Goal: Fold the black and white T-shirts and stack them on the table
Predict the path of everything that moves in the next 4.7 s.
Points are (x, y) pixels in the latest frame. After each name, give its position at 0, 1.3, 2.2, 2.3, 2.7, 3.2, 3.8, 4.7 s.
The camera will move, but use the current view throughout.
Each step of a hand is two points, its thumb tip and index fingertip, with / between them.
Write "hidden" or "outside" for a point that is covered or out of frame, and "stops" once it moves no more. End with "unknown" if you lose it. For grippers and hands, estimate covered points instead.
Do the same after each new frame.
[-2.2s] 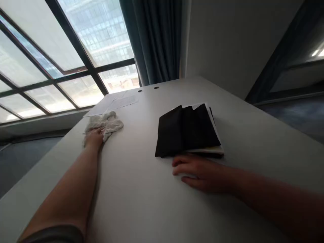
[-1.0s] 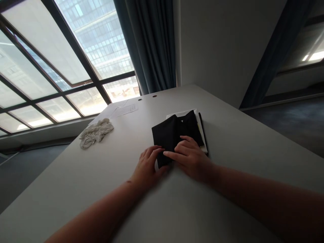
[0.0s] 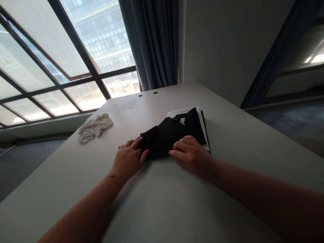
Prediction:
plain black T-shirt: (159, 140) (140, 145) (128, 149) (125, 148) (110, 146) (116, 144) (91, 119) (97, 130)
left hand: (145, 152)/(142, 157) (115, 139)/(114, 131) (130, 152)/(124, 146) (123, 148)/(121, 147) (92, 135)/(96, 138) (111, 143)/(111, 139) (88, 102)/(78, 99) (168, 145)/(169, 143)
right hand: (173, 152)/(171, 154) (173, 168)/(160, 165) (173, 172)/(165, 172) (173, 172)/(165, 172) (173, 172)/(165, 173) (174, 172)/(165, 173) (174, 171)/(165, 172) (172, 165)/(177, 170)

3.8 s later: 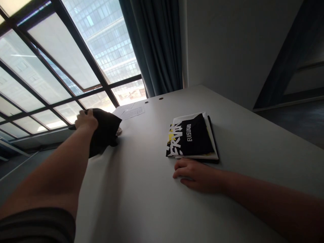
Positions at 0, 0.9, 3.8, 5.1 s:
plain black T-shirt: (103, 130) (100, 145) stops
black T-shirt with white and yellow print: (189, 137) (189, 137) hidden (114, 132)
white T-shirt: (214, 150) (214, 150) (214, 150) (184, 197)
left hand: (101, 115)/(92, 112) (175, 153)/(176, 151) unknown
right hand: (182, 181)/(173, 182) (180, 175)/(185, 180) (188, 158)/(188, 158) (213, 130)/(219, 131)

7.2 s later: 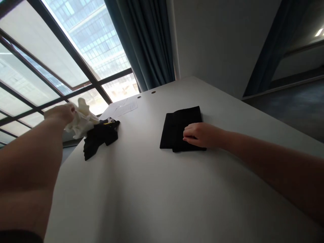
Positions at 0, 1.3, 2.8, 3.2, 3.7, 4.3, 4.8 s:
white T-shirt: (81, 120) (111, 140) stops
black T-shirt with pink lettering: (181, 129) (241, 144) (81, 120) (93, 135) (92, 134) (91, 137) (91, 137)
left hand: (81, 105)/(72, 110) (156, 122)/(158, 124) (103, 125)/(97, 130) (120, 136)/(109, 130) (114, 137)/(107, 133) (158, 145)/(155, 136) (168, 136)/(163, 129)
right hand: (184, 140)/(190, 144) (224, 84)/(218, 98) (196, 129)/(197, 130) (189, 137)/(190, 138) (190, 132)/(186, 127) (190, 132)/(185, 126) (187, 131)/(184, 124)

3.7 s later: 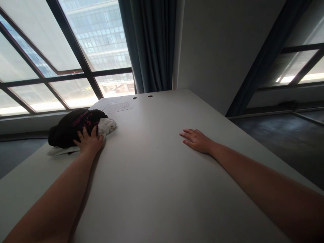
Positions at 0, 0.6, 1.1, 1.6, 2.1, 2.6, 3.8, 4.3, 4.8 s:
left hand: (102, 133)/(94, 127) (151, 149)/(149, 140) (163, 142)/(158, 133) (149, 141)/(149, 134) stops
right hand: (184, 141)/(180, 134) (184, 141)/(180, 134) (181, 139)/(178, 131) (178, 137)/(177, 130) stops

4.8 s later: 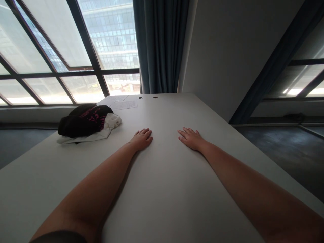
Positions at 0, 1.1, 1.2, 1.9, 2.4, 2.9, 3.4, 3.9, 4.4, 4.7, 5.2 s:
black T-shirt with pink lettering: (85, 120) (84, 120) (85, 120) (119, 123) (122, 124) (121, 124) (125, 124) (163, 140) (163, 144) (160, 140) (149, 137)
left hand: (151, 138)/(151, 132) (89, 126)/(85, 123) (91, 124)/(87, 120) (147, 136)/(150, 134) (149, 132)/(151, 131) (143, 133)/(138, 124) (147, 137)/(143, 130) (169, 146)/(167, 154) (163, 142)/(151, 145) (150, 138)/(144, 134) (124, 128)/(124, 126)
right hand: (179, 137)/(178, 131) (178, 137)/(178, 131) (179, 137)/(178, 131) (178, 137)/(178, 131) (178, 137)/(177, 131) (178, 137)/(177, 131) (179, 134)/(177, 131) (183, 127)/(178, 126) (180, 135)/(175, 126) (180, 132)/(177, 126) (175, 137)/(171, 125)

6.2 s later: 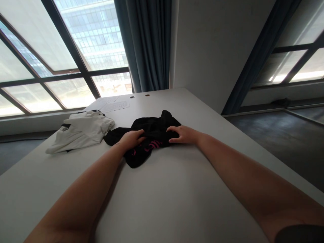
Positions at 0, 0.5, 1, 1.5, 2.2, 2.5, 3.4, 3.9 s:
black T-shirt with pink lettering: (147, 136) (140, 133) (147, 136) (145, 136) (140, 138) (140, 137) (152, 154) (170, 165)
left hand: (146, 137)/(144, 136) (127, 129)/(133, 123) (159, 149)/(160, 126) (142, 140)/(147, 134) (133, 133)/(135, 130) unknown
right hand: (169, 142)/(166, 133) (176, 129)/(172, 126) (168, 133)/(168, 135) (174, 137)/(162, 135) (166, 138)/(162, 136) (168, 139)/(159, 121) (171, 118)/(174, 121) (178, 118)/(181, 118)

